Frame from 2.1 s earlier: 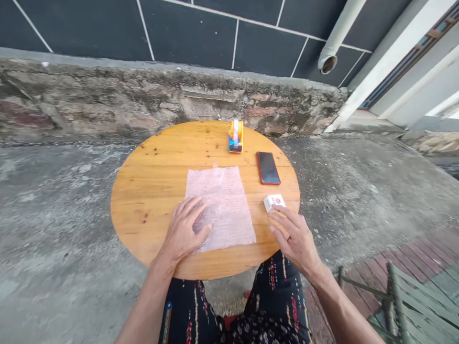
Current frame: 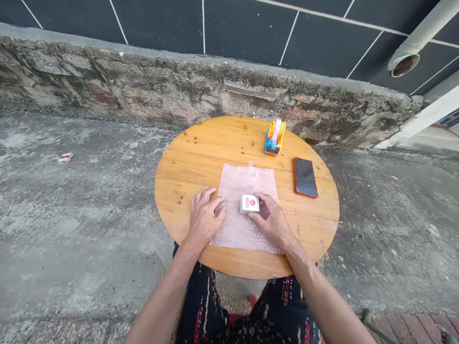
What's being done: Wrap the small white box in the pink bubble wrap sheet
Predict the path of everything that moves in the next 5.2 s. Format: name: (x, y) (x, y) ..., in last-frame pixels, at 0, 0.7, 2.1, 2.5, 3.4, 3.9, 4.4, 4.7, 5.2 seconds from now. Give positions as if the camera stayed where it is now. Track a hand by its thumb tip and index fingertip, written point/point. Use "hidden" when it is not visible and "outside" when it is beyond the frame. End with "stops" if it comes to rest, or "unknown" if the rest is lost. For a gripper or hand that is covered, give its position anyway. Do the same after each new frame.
small white box: (250, 204) (250, 204) (251, 204) (251, 204) (251, 204) (251, 204) (253, 207) (257, 207) (258, 212)
pink bubble wrap sheet: (247, 207) (247, 207) (247, 207) (247, 207) (247, 207) (248, 200) (252, 202) stops
left hand: (223, 207)/(225, 201) (222, 208)/(225, 201) (222, 207)/(225, 201) (222, 207)/(225, 200) (227, 218)/(231, 210) (246, 231)/(250, 232) (249, 226)/(254, 230) (248, 209)/(252, 209) (253, 210)/(255, 213)
right hand: (251, 214)/(254, 194) (255, 214)/(255, 195) (256, 216)/(256, 194) (257, 216)/(256, 194) (259, 245)/(255, 247) (263, 217)/(260, 201) (258, 215)/(253, 199) (282, 217)/(273, 199) (277, 213)/(272, 205)

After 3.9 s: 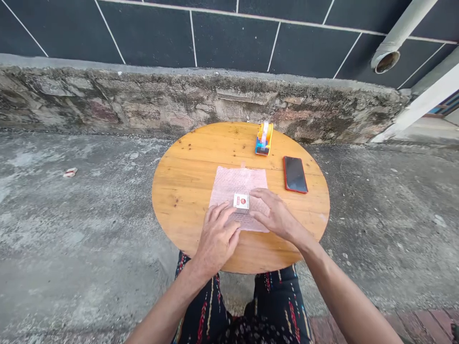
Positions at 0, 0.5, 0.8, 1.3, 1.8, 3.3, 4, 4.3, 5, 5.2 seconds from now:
small white box: (241, 202) (243, 205) (246, 204) (247, 209) (249, 213) stops
pink bubble wrap sheet: (240, 199) (243, 201) (243, 196) (244, 199) (244, 201) (243, 202) (244, 201) (243, 201) (248, 199) (249, 199)
left hand: (237, 227)/(241, 228) (238, 222)/(243, 225) (238, 206)/(242, 207) (243, 207)/(245, 210) (241, 209)/(245, 211) (212, 223)/(207, 216) (229, 211)/(224, 213) (229, 210)/(218, 199) (239, 208)/(233, 211) (241, 209)/(236, 211)
right hand: (252, 213)/(248, 198) (248, 212)/(243, 197) (268, 210)/(260, 196) (266, 209)/(262, 201) (271, 214)/(267, 203) (246, 223)/(241, 215) (248, 223)/(243, 218) stops

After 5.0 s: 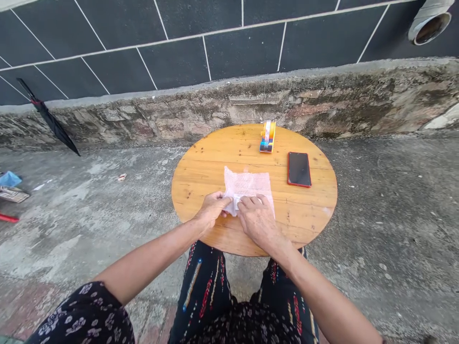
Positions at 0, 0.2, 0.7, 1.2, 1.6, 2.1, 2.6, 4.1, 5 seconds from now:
left hand: (234, 198)/(231, 201) (236, 198)/(232, 200) (242, 200)/(239, 202) (237, 208)/(246, 205) (242, 207)/(245, 209) (243, 209)/(246, 210) (242, 207)/(245, 211) (244, 207)/(246, 211) (239, 207)/(245, 209)
right hand: (242, 211)/(240, 209) (242, 211)/(240, 209) (246, 207)/(242, 210) (256, 202)/(246, 200) (256, 204)/(246, 201) (283, 209)/(283, 207) (261, 208)/(261, 205) (248, 203)/(244, 199) (248, 207)/(242, 195)

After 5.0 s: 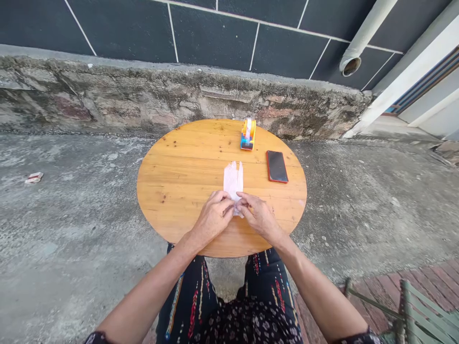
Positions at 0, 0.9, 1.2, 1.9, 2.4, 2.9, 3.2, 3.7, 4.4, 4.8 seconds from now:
pink bubble wrap sheet: (234, 188) (234, 187) (235, 187) (236, 186) (235, 188) (233, 190) (233, 191) (233, 199) stops
left hand: (232, 207)/(238, 209) (232, 204)/(234, 206) (232, 205)/(235, 205) (237, 197)/(239, 192) (236, 198)/(235, 184) (227, 222)/(234, 200) (230, 217)/(235, 197) (233, 223)/(239, 202) (232, 220)/(240, 210) (234, 222)/(241, 209)
right hand: (241, 206)/(233, 194) (237, 210)/(236, 189) (239, 209)/(242, 187) (239, 209)/(239, 186) (237, 210)/(236, 188) (235, 210)/(235, 190) (235, 210)/(234, 189) (239, 215)/(233, 195) (240, 218)/(236, 203) (240, 217)/(234, 203)

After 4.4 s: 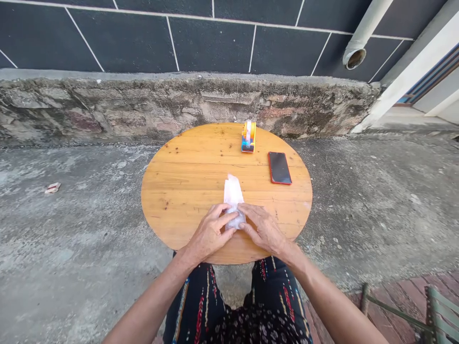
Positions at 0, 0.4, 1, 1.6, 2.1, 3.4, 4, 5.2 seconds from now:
left hand: (233, 226)/(241, 215) (236, 228)/(242, 215) (236, 223)/(243, 214) (230, 213)/(234, 207) (229, 201)/(227, 209) (229, 221)/(232, 209) (228, 222)/(234, 211) (224, 197)/(229, 200)
right hand: (242, 224)/(237, 208) (241, 223)/(235, 208) (241, 226)/(235, 210) (241, 227)/(235, 216) (242, 226)/(235, 217) (239, 215)/(234, 211) (235, 230)/(229, 211) (230, 211)/(228, 202)

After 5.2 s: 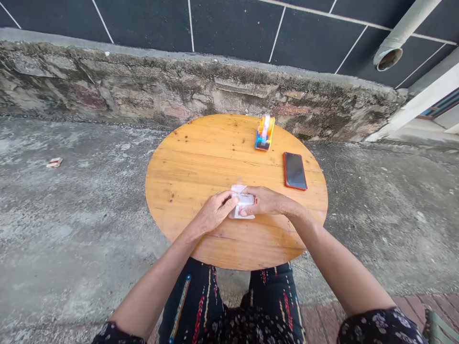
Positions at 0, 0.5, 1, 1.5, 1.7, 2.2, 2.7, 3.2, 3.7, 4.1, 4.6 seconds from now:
small white box: (245, 201) (243, 200) (243, 200) (243, 209) (244, 210) (241, 214) stops
pink bubble wrap sheet: (242, 203) (242, 200) (241, 200) (242, 209) (243, 209) (240, 212) stops
left hand: (238, 199)/(242, 201) (235, 189)/(239, 190) (236, 189)/(238, 190) (235, 201)/(239, 196) (236, 214)/(241, 204) (241, 223)/(241, 213) stops
right hand: (242, 214)/(239, 203) (242, 202)/(248, 186) (244, 200)/(249, 184) (244, 210)/(247, 196) (244, 210)/(249, 196) (246, 213)/(245, 198) (253, 194)/(248, 189) (240, 192)/(238, 187) (242, 194)/(238, 186) (241, 191)/(238, 187) (243, 199)/(240, 196)

